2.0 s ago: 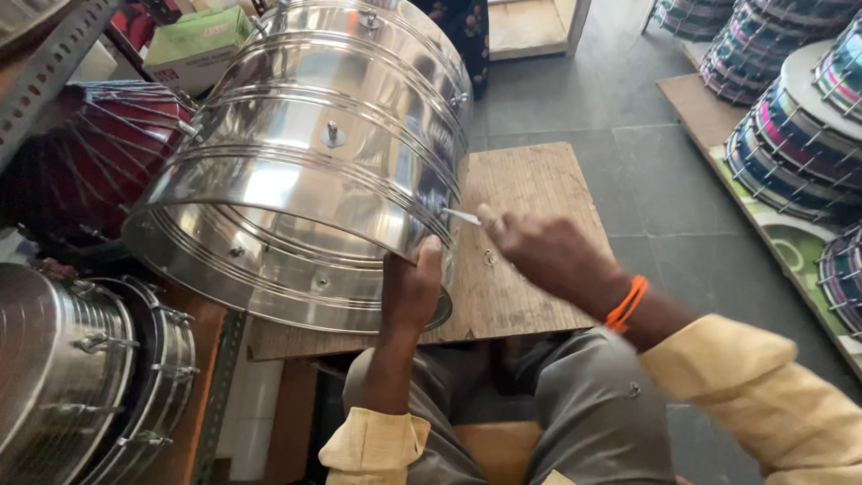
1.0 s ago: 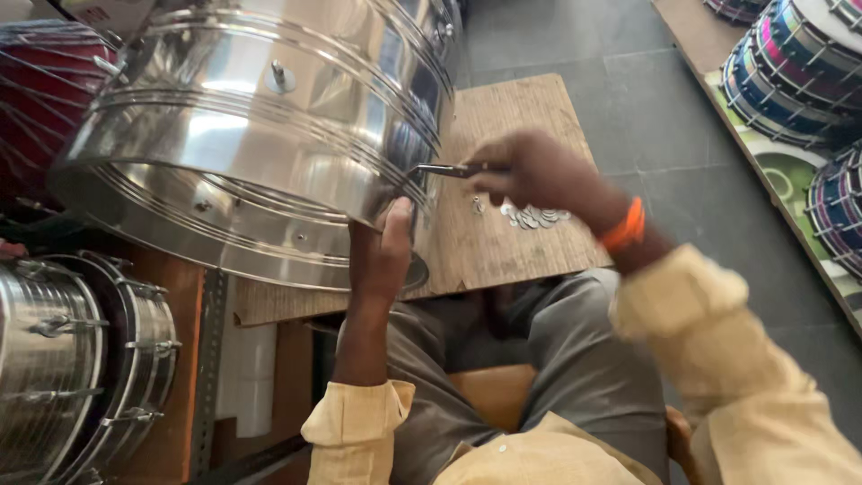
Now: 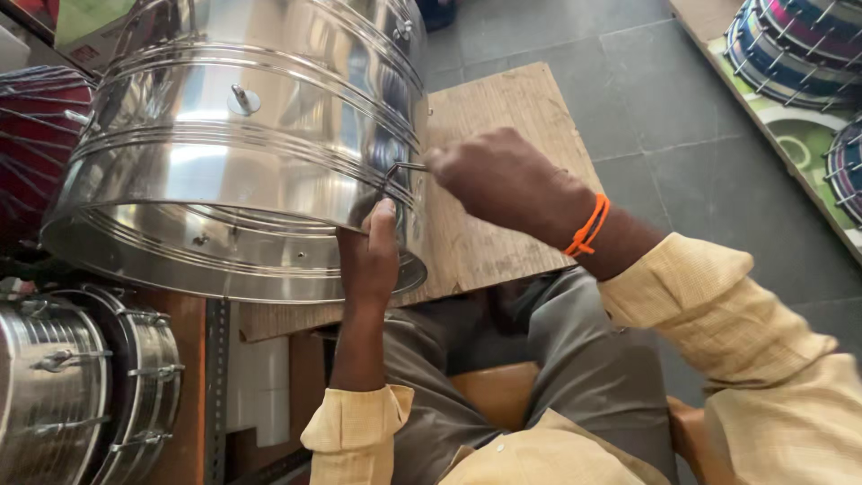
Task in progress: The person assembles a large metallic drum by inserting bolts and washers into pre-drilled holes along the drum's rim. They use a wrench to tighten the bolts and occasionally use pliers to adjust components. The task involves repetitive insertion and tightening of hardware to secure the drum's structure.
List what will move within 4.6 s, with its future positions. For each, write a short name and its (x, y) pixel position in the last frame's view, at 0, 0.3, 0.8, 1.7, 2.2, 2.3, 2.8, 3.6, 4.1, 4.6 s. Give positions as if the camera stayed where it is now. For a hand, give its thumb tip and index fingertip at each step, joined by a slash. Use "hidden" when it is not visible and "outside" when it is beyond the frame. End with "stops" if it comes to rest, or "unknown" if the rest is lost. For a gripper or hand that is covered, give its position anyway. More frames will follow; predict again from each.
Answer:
large steel drum shell: (253, 128) (248, 130) (254, 137) (275, 123) (295, 116) (301, 114) (297, 117) (314, 136) stops
blue-handled scissors: (426, 167) (423, 182) (399, 156) (527, 198) (607, 68) (601, 64) (573, 51) (498, 200) (515, 219) (515, 219)
chrome lug with washer: (476, 202) (476, 202) (476, 202) (476, 202) (476, 202) (476, 202) (476, 202) (476, 202) (483, 178) (492, 150)
left hand: (385, 206)/(390, 200) (384, 208)/(376, 187) (385, 209)/(380, 196) (380, 204)/(377, 183) (381, 206)/(390, 215) (386, 206)/(385, 197) (382, 214)/(393, 205) (414, 194)/(395, 181) (377, 299)/(373, 277) (388, 283)/(389, 270)
right hand: (449, 166)/(439, 162) (451, 196)/(444, 175) (427, 155)/(424, 148) (514, 229)/(502, 225) (495, 157)/(476, 150) (489, 158)/(471, 152) (462, 190)/(460, 170) (501, 252)/(479, 234) (496, 198)/(487, 196) (495, 157)/(496, 155)

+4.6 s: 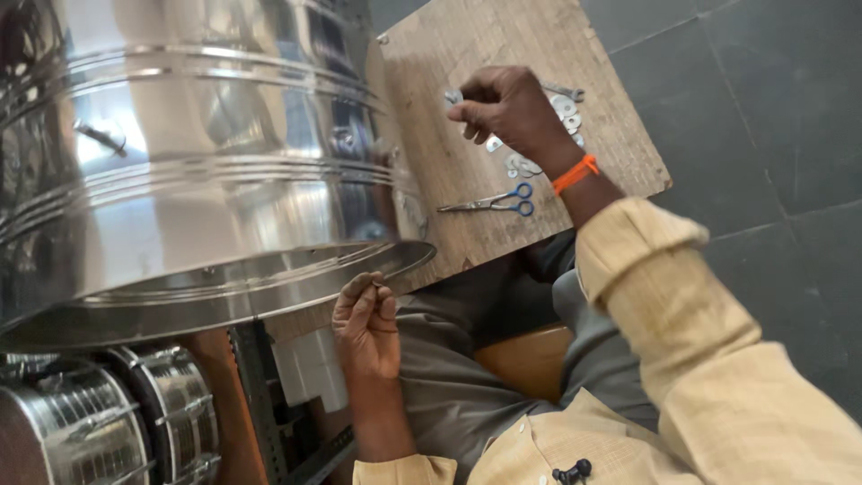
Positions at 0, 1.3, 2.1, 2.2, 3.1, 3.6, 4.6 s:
large steel drum shell: (202, 164) (179, 155) (167, 144) (171, 130) (162, 142) (175, 145) (170, 161)
chrome lug with washer: (453, 98) (331, 134) (339, 149) (336, 140) (333, 144) stops
left hand: (366, 290)/(364, 275) (288, 220)/(286, 206) (350, 175)/(341, 140) (350, 164)/(347, 139) (351, 170)/(338, 139) (347, 170)/(319, 146) (361, 162)/(342, 129)
right hand: (455, 112)/(458, 106) (348, 135)/(330, 110) (351, 144)/(343, 126) (352, 142)/(344, 126) (352, 149)/(343, 128) (348, 156)/(343, 126) (342, 134)/(341, 118)

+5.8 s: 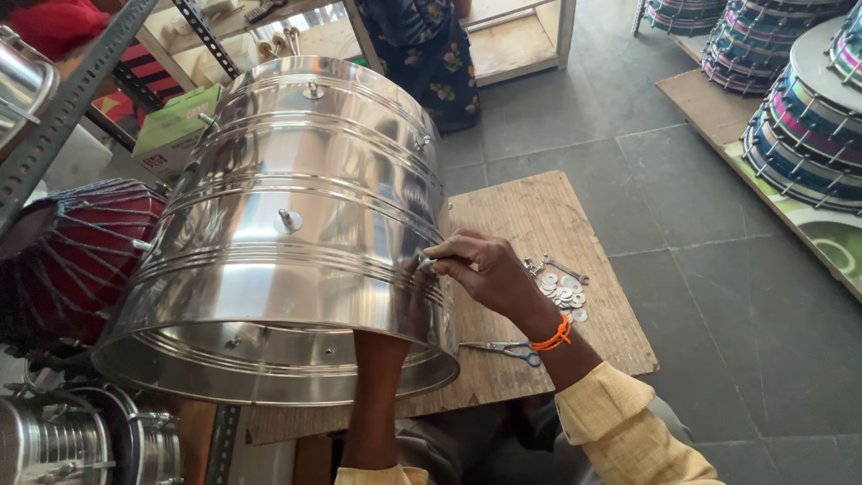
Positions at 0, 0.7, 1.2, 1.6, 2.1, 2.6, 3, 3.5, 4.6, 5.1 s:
large steel drum shell: (290, 236) (289, 231) (290, 232) (292, 229) (290, 234) (285, 239) (277, 262) (289, 260) (291, 269) (293, 269)
chrome lug with washer: (426, 261) (425, 265) (423, 266) (423, 266) (419, 267) (420, 267) (425, 269) (441, 259) (452, 260) (455, 260)
left hand: (412, 291)/(424, 263) (417, 295)/(412, 266) (407, 289)/(400, 275) (394, 292)/(388, 283) (414, 286)/(410, 267) (370, 314)/(396, 276) (446, 338)/(414, 273) (455, 317)/(433, 272) (461, 325)/(431, 271) (467, 324)/(440, 275)
right hand: (436, 267)/(428, 253) (435, 268)/(430, 259) (432, 268)/(431, 258) (432, 266)/(431, 258) (426, 273)/(423, 264) (427, 280)/(421, 262) (431, 274)/(439, 265) (442, 260)/(463, 279) (451, 260)/(469, 278) (457, 264)/(469, 270)

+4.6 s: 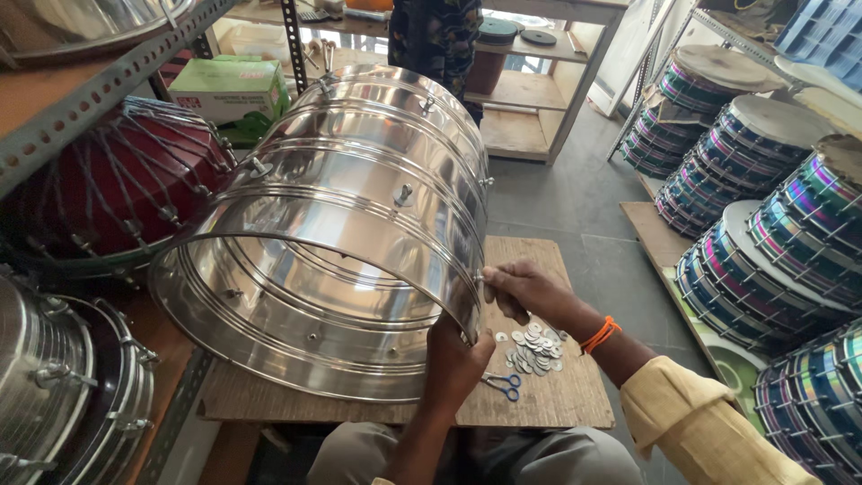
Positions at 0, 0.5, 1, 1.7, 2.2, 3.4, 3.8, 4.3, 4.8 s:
large steel drum shell: (334, 236) (335, 236) (324, 230) (326, 228) (322, 228) stops
left hand: (486, 333)/(470, 279) (491, 334)/(477, 284) (489, 325)/(468, 272) (485, 332)/(473, 281) (453, 265)/(455, 255) (449, 272)/(447, 260) (463, 270)/(450, 257) (456, 297)/(463, 274) (464, 295)/(472, 278)
right hand: (482, 276)/(489, 298) (487, 282)/(491, 291) (484, 268)/(491, 283) (488, 284)/(494, 265) (483, 264)/(495, 278) (481, 281)/(488, 267) (485, 262)/(493, 287) (491, 273)/(478, 261) (480, 266)/(488, 288)

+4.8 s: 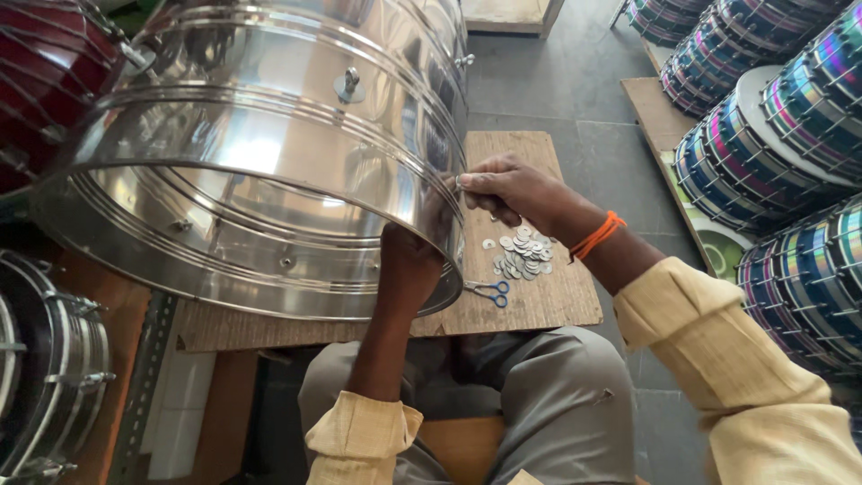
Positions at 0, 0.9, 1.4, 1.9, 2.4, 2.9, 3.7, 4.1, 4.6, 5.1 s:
large steel drum shell: (267, 141) (253, 154) (258, 169) (266, 175) stops
chrome lug with screw: (496, 216) (496, 216) (496, 216) (496, 216) (507, 205) (484, 322) (485, 316) (487, 325) (479, 345) (479, 330)
left hand: (447, 218)/(455, 196) (435, 235)/(435, 244) (435, 255)/(438, 254) (387, 304)/(384, 272) (382, 304)/(385, 284) (490, 324)/(482, 307) (485, 320)/(480, 314) (485, 331)/(481, 323) (462, 356)/(459, 352) (463, 336)/(459, 331)
right hand: (464, 180)/(474, 205) (466, 183)/(464, 171) (453, 181)/(460, 197) (509, 220)/(492, 204) (505, 197)/(503, 195) (499, 312)/(495, 306) (501, 294)/(492, 303) (502, 317)/(497, 308) (484, 341)/(479, 342) (520, 328)/(511, 316)

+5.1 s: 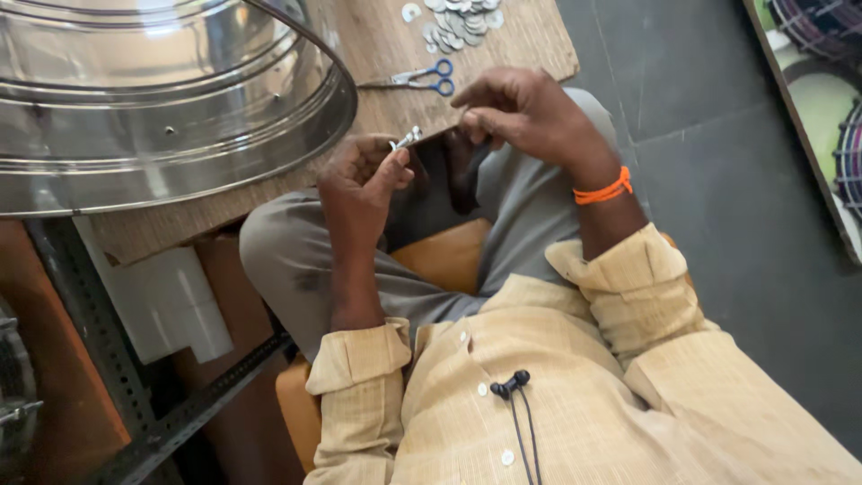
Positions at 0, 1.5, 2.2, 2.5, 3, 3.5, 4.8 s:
chrome lug with screw: (405, 139) (418, 159) (416, 154) (421, 146) (429, 144) (421, 153) hidden
left hand: (399, 150)/(394, 145) (421, 168)/(417, 162) (420, 158)/(417, 156) (416, 155)/(416, 155) (412, 154)/(415, 156) (406, 154)/(414, 156) (400, 157)/(411, 156)
right hand: (466, 117)/(452, 104) (432, 152)/(432, 153) (431, 147)/(427, 147) (430, 151)/(426, 140) (426, 153)/(424, 146) (431, 157)/(428, 147) (426, 3)/(433, 2)

